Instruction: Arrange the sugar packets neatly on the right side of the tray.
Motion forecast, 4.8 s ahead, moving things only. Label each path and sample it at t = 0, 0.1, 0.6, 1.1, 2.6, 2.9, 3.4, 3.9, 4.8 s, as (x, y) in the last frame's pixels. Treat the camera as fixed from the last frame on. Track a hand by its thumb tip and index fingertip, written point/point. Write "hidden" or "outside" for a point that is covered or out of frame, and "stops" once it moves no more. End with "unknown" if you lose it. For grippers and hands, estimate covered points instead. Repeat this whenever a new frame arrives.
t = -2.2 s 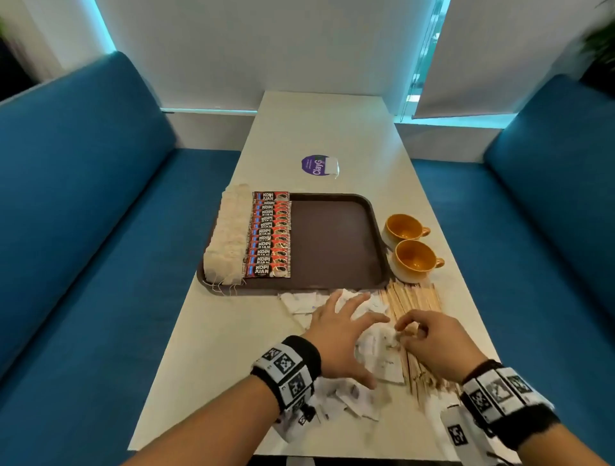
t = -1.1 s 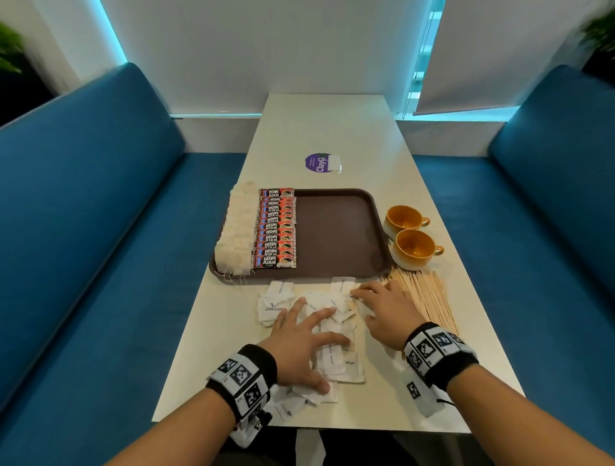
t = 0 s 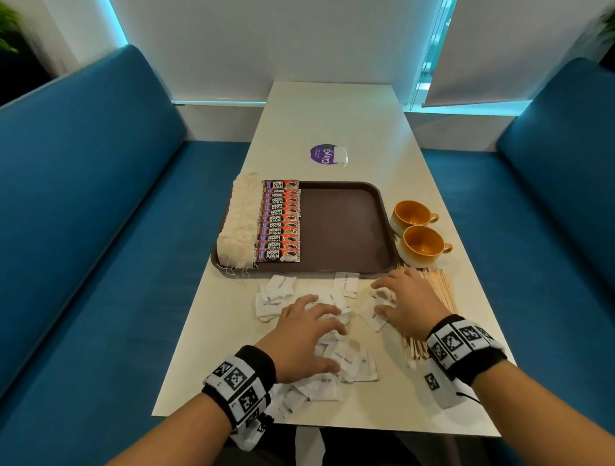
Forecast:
bunch of white sugar packets: (329, 357) (335, 353) (328, 335) (263, 378) (239, 362) (255, 356) (233, 357) (282, 360) (228, 358)
left hand: (342, 367)/(347, 331) (350, 360)/(355, 332) (337, 333)/(333, 328) (265, 384)/(257, 363) (249, 364)/(236, 356) (263, 359)/(256, 342) (252, 354)/(243, 346) (272, 312)/(317, 333) (231, 335)/(240, 325)
right hand: (373, 303)/(369, 282) (370, 311)/(358, 281) (365, 310)/(368, 304) (361, 379)/(351, 338) (315, 381)/(312, 350) (304, 407)/(280, 365) (306, 403)/(302, 375) (275, 374)/(284, 344) (323, 350)/(335, 325)

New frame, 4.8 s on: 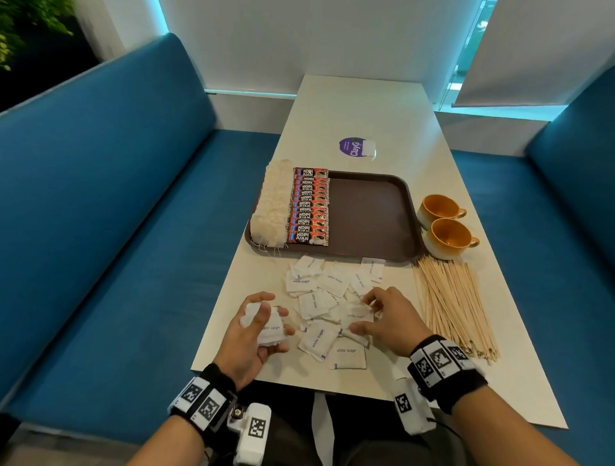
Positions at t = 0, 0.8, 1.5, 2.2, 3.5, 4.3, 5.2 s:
left hand: (268, 302)/(274, 295) (244, 287)/(273, 292) (248, 286)/(280, 294) (276, 304)/(275, 291) (276, 304)/(273, 290) (274, 303)/(274, 290) (277, 309)/(268, 302)
right hand: (350, 326)/(361, 305) (309, 320)/(312, 291) (274, 330)/(279, 308) (301, 294)/(301, 273) (299, 302)/(297, 282) (273, 307)/(284, 286) (321, 359)/(325, 332)

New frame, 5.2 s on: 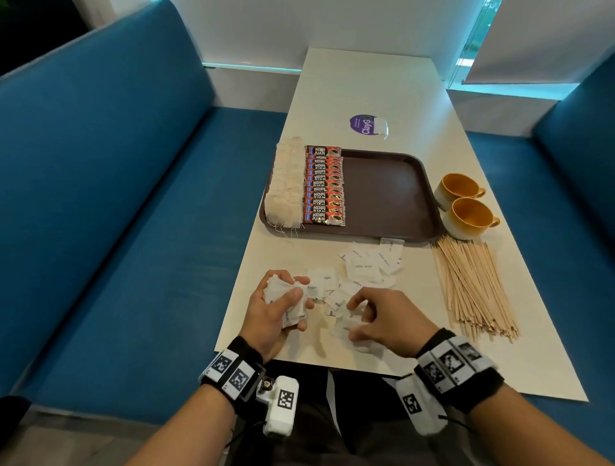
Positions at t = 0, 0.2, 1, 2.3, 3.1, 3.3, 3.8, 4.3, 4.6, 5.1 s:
bunch of white sugar packets: (285, 299) (287, 299) (299, 297) (279, 295) (286, 296) (285, 297) (288, 299) (288, 297) (294, 298) (285, 294)
left hand: (302, 290)/(292, 282) (305, 288)/(294, 277) (269, 267)/(295, 276) (289, 285)/(281, 271) (298, 290)/(292, 272) (299, 289)/(292, 272) (292, 281)/(292, 272) (282, 274)/(292, 271) (274, 269)/(296, 273) (293, 276)/(286, 270)
right hand: (347, 339)/(350, 312) (345, 333)/(353, 295) (315, 294)/(320, 279) (349, 255)/(354, 248) (385, 305)/(394, 294) (395, 301)/(402, 301) (367, 345)/(373, 319) (374, 335)/(383, 323) (330, 277)/(334, 273) (280, 303)/(294, 273)

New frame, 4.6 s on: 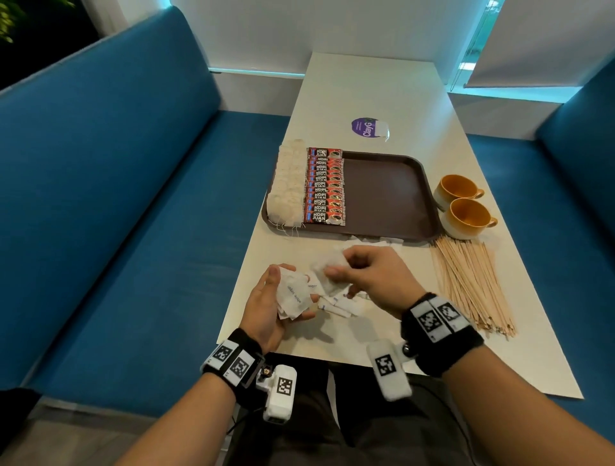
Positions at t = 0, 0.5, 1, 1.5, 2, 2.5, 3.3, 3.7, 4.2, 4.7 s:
bunch of white sugar packets: (293, 293) (285, 289) (277, 290) (278, 288) (278, 288) (278, 288) (282, 290) (288, 290) stops
left hand: (274, 265)/(296, 269) (293, 271)/(287, 267) (282, 276)/(276, 266) (281, 274)/(278, 264) (283, 273)/(279, 265) (284, 274)/(280, 264) (297, 276)/(291, 266) stops
right hand: (327, 272)/(332, 269) (280, 298)/(293, 269) (305, 282)/(312, 265) (307, 261)/(315, 259) (316, 291)/(318, 273) (320, 289)/(321, 275) (290, 295)/(301, 285) (368, 253)/(373, 238) (364, 251)/(365, 249) (353, 283)/(356, 261)

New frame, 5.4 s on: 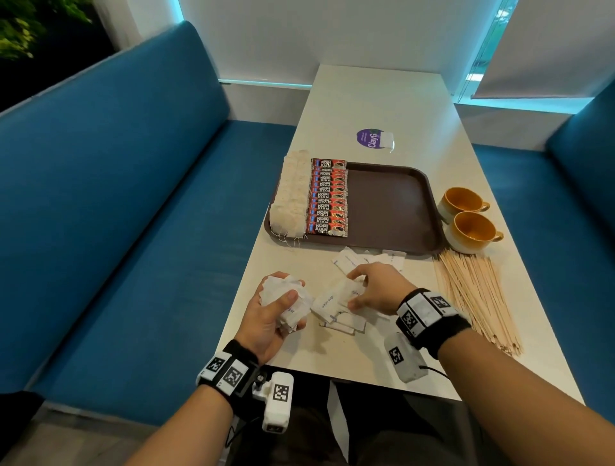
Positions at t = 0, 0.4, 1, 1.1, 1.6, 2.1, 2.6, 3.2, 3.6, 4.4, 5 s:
left hand: (296, 293)/(288, 278) (300, 295)/(291, 278) (282, 287)/(296, 278) (296, 294)/(296, 280) (297, 295)/(291, 278) (299, 295)/(292, 279) (302, 296)/(294, 279) (284, 288)/(280, 274) (287, 289)/(283, 274) (278, 279)/(286, 272) (291, 287)/(288, 273)
right hand: (348, 307)/(349, 279) (349, 302)/(360, 285) (287, 314)/(301, 290) (287, 312)/(307, 285) (340, 268)/(356, 259) (345, 280)/(350, 265) (344, 317)/(349, 291) (335, 307)/(335, 287) (323, 311)/(314, 281) (301, 295)/(310, 279) (307, 302)/(304, 283)

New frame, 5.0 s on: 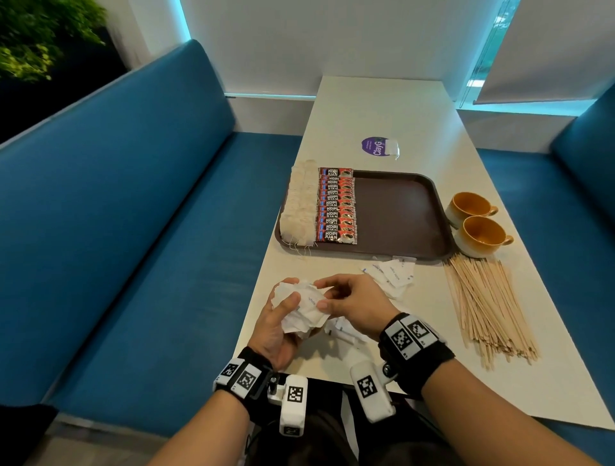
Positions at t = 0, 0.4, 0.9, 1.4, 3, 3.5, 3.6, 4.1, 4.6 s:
white sugar packet: hidden hidden hidden (318, 308) hidden hidden hidden (364, 167) (364, 167)
left hand: (305, 295)/(301, 281) (310, 304)/(302, 281) (310, 307)/(298, 281) (311, 301)/(299, 280) unknown
right hand: (321, 309)/(317, 290) (327, 299)/(324, 286) (327, 296)/(337, 290) (326, 313)/(323, 292) unknown

